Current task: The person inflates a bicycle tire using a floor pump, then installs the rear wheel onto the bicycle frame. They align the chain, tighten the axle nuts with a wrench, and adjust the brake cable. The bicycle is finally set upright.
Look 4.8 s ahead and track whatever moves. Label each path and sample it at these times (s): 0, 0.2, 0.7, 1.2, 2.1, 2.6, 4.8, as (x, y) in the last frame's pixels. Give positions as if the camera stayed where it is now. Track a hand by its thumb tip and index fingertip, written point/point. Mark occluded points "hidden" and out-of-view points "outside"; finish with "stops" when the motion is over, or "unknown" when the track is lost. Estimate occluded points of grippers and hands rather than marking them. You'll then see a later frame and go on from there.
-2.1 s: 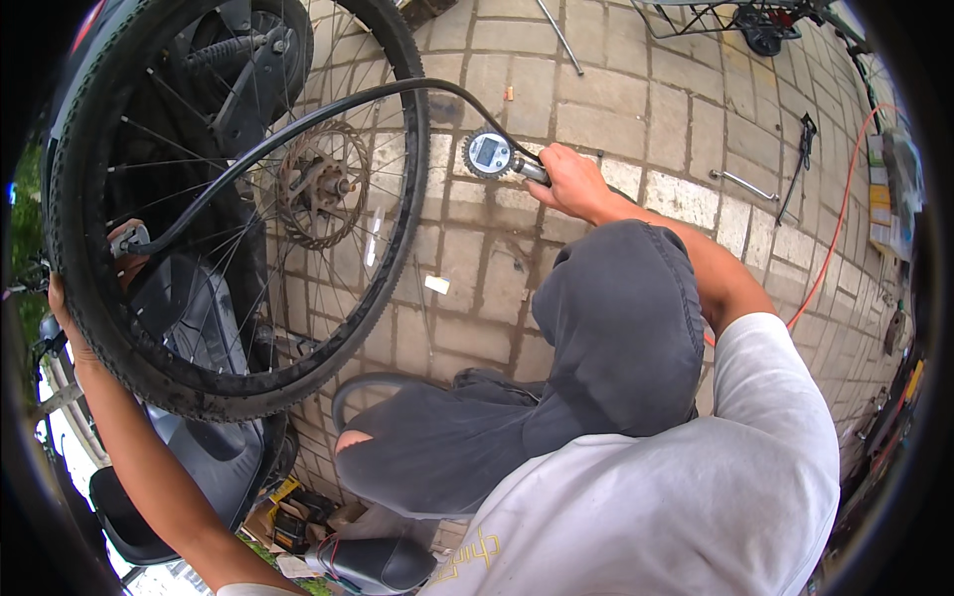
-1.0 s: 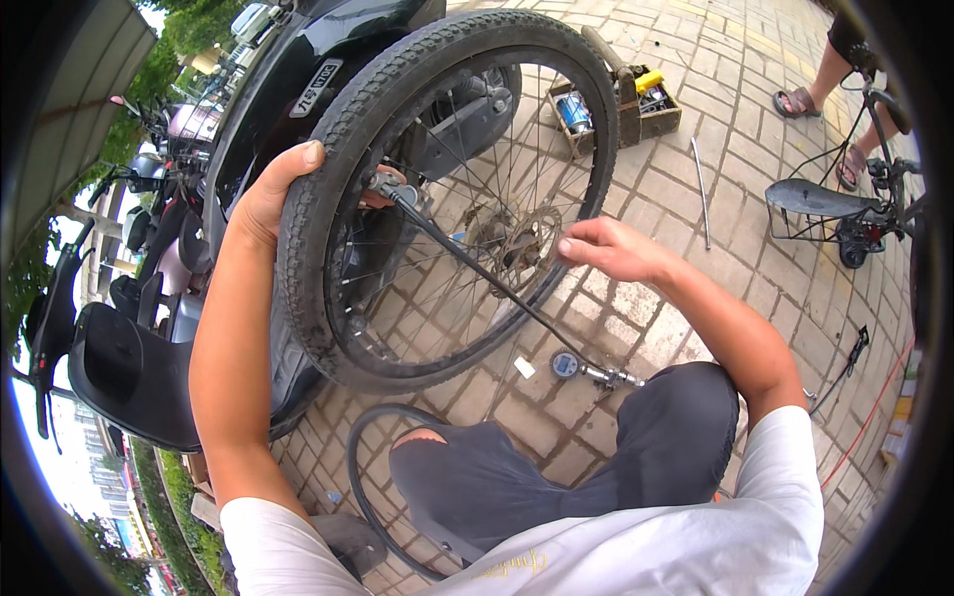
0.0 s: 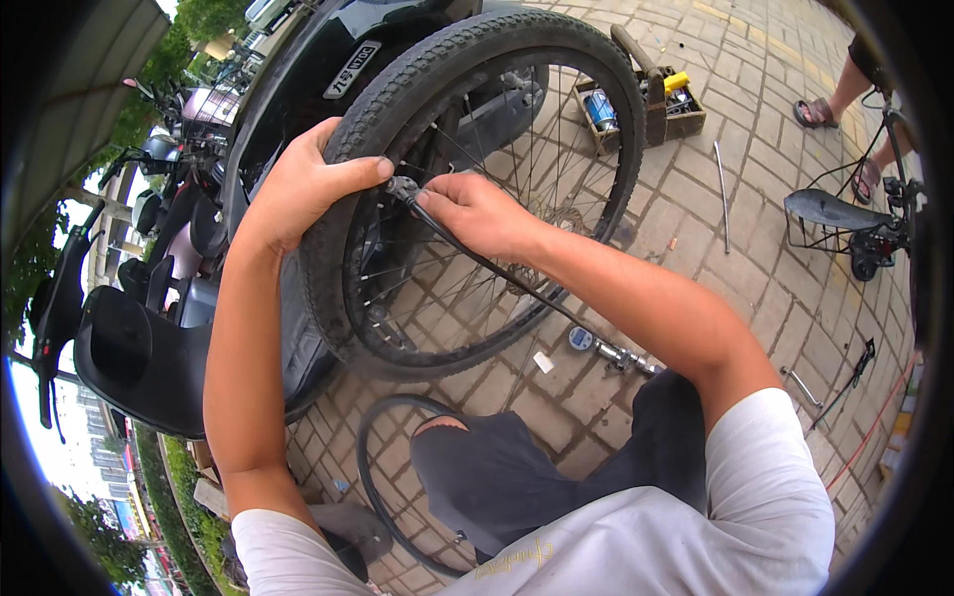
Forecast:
bicycle rear wheel with black tire: (474, 197) (470, 194) (461, 193) (490, 187) (484, 195) (498, 193) (478, 194)
tire inflator with digital gauge and black hose: (601, 347) (601, 347) (586, 352) (617, 341) (597, 345) (695, 135) (646, 99)
orange air hose: (868, 435) (868, 435) (868, 435) (868, 435) (847, 449) (879, 401) (641, 380)
left hand: (389, 163)/(378, 138) (381, 166)/(383, 144) (376, 167)/(381, 149) (363, 150)/(368, 134) (324, 149)/(320, 138) (345, 151)/(346, 137) (299, 139)/(302, 131)
right hand: (418, 199)/(426, 219) (421, 198)/(418, 211) (520, 244)/(521, 243) (693, 358)/(699, 361) (630, 370)/(636, 363) (738, 204)/(744, 191) (698, 321)/(705, 322)

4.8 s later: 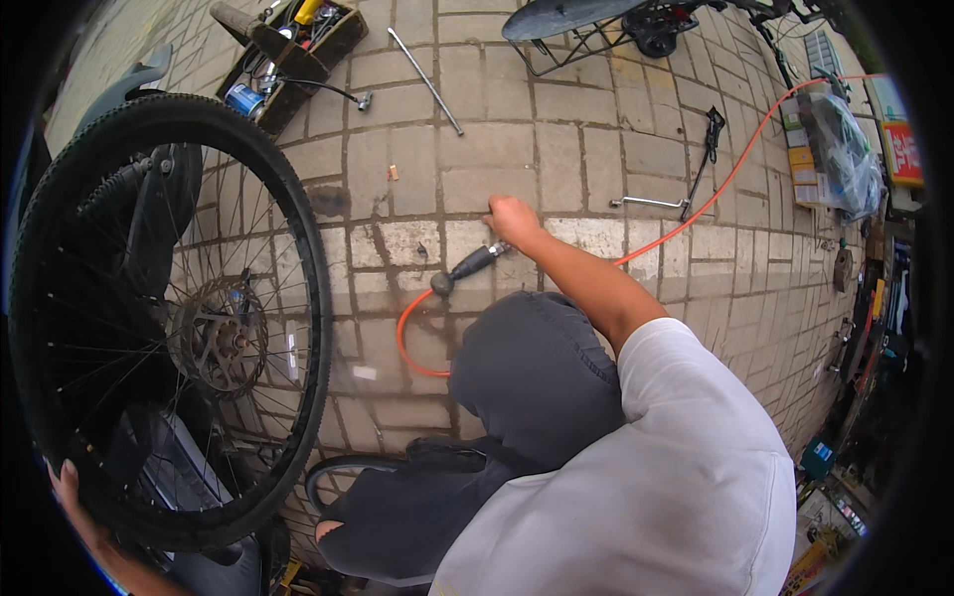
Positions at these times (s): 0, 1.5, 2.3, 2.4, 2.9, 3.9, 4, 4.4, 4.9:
bicycle rear wheel with black tire: (176, 323) (137, 419) (115, 447) (116, 427) (165, 348) (169, 355) (169, 356) (152, 345) (127, 386)
blue can with white cap: (244, 98) (244, 98) (244, 98) (244, 98) (246, 98) (221, 90) (220, 88) (222, 79) (222, 79)
left hand: (63, 460)/(60, 432) (83, 463)/(74, 428) (92, 483)/(79, 425) (97, 485)/(85, 430) (140, 545)/(124, 515) (144, 562)/(141, 541) (145, 566)/(145, 542) (109, 528)/(115, 507) (96, 498)/(92, 458)
right hand: (486, 216)/(496, 210) (104, 439)/(107, 428) (260, 46)/(288, 54) (299, 42)/(320, 49) (261, 105)/(270, 80) (238, 87)/(235, 70) (238, 83)/(238, 67) (242, 75)/(252, 60) (174, 179)/(168, 169)

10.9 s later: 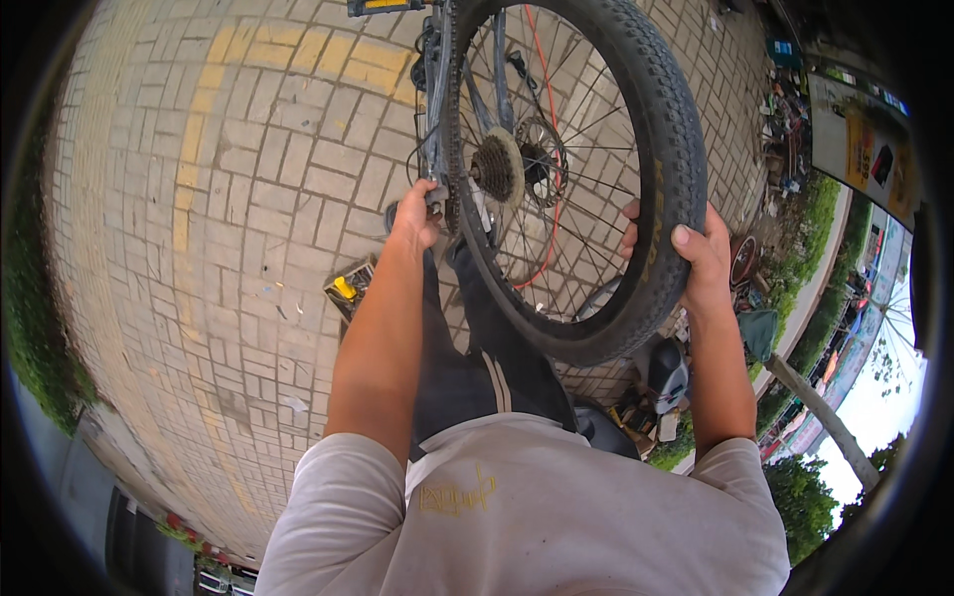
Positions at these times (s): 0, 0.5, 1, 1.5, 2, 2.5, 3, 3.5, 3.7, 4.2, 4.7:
bicycle rear wheel with black tire: (569, 171) (561, 174) (547, 168) (543, 183) (538, 200) (534, 192) (500, 174) (492, 172) (494, 174) (498, 172) (503, 171)
rear derailleur: (438, 209) (436, 207) (436, 206) (441, 200) (442, 195) (441, 215) (456, 222) (453, 223) (451, 219) (432, 201) (411, 181)
left hand: (432, 179)/(438, 189) (432, 175)/(431, 199) (435, 179)/(431, 205) (436, 171)/(435, 201) (434, 164)/(441, 195) (436, 193)/(441, 194) (439, 202)/(445, 201) (438, 203)/(446, 205) (433, 199)/(440, 202) (406, 174)/(428, 183) (382, 154)/(400, 165)
right hand: (675, 229)/(656, 191) (656, 233)/(644, 193) (625, 249)/(624, 211) (628, 218)/(623, 181) (624, 284)/(622, 227) (601, 287)/(604, 234) (547, 279)/(557, 239) (514, 293)/(529, 255) (497, 302)/(512, 261) (472, 308)/(497, 242) (463, 298)/(490, 230)

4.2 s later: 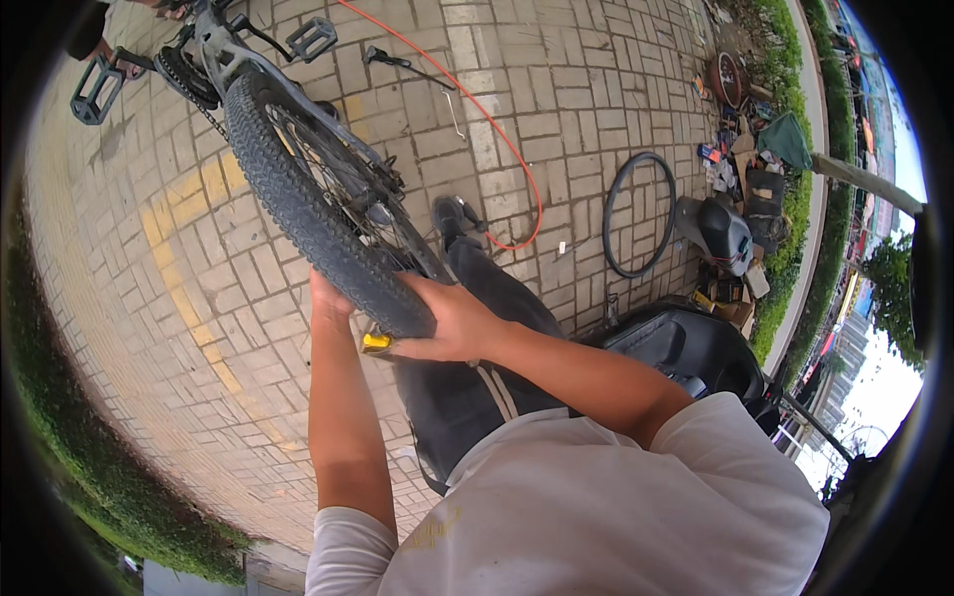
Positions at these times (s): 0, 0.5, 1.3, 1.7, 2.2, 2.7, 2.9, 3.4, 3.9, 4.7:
bicycle rear wheel with black tire: (343, 216) (345, 212) (341, 203) (331, 210) (328, 208) (330, 186) (328, 187) (330, 183) (327, 189) (334, 182)
rear derailleur: (361, 246) (329, 247) stops
left hand: (320, 244)/(345, 237) (289, 246)/(315, 239) (291, 269)/(266, 259) (290, 286)/(252, 268) (272, 284)/(245, 260) (322, 242)/(269, 259) (320, 249)/(270, 257) (345, 245)/(286, 258) (369, 271)/(309, 271) (390, 245)/(328, 256)
right hand: (399, 352)/(392, 273) (376, 355)/(374, 271) (379, 207)/(380, 196) (382, 202)/(381, 197) (384, 200)/(383, 197) (389, 183)/(386, 177) (388, 188)/(383, 182) (389, 190)/(382, 186) (391, 192)/(385, 186) (391, 188)/(389, 182)

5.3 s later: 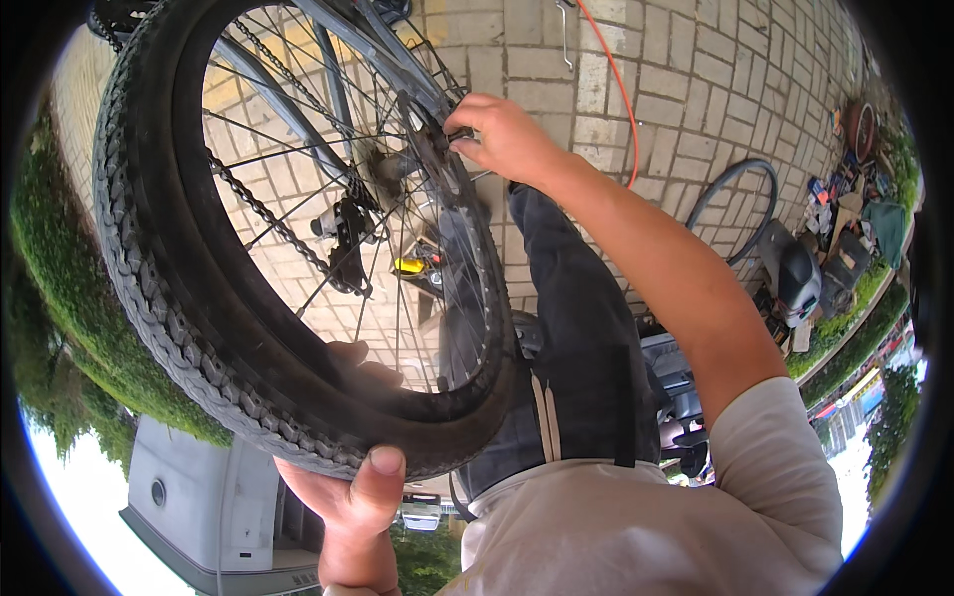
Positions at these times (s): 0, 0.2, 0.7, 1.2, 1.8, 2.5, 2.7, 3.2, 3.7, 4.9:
bicycle rear wheel with black tire: (316, 221) (315, 223) (316, 239) (312, 236) (290, 208) (325, 264) (342, 237) (354, 197) (336, 224) (340, 215)
rear derailleur: (346, 238) (346, 238) (346, 238) (346, 238) (346, 238) (346, 238) (346, 238) (385, 246) (415, 240) (345, 245)
left hand: (402, 455)/(321, 345) (413, 453)/(327, 343) (426, 457)/(333, 350) (424, 450)/(344, 355) (446, 368)/(356, 304) (348, 241)/(396, 235) (343, 185)/(418, 186) (365, 226)/(399, 204) (371, 229)/(392, 211) (273, 338)/(242, 301)
right hand: (455, 145)/(450, 130) (458, 147)/(452, 133) (458, 142)/(458, 130) (455, 141)/(452, 134) (477, 122)/(477, 115) (369, 393)/(419, 212) (352, 398)/(460, 231) (384, 407)/(510, 274) (371, 406)/(442, 322) (473, 123)/(482, 110)

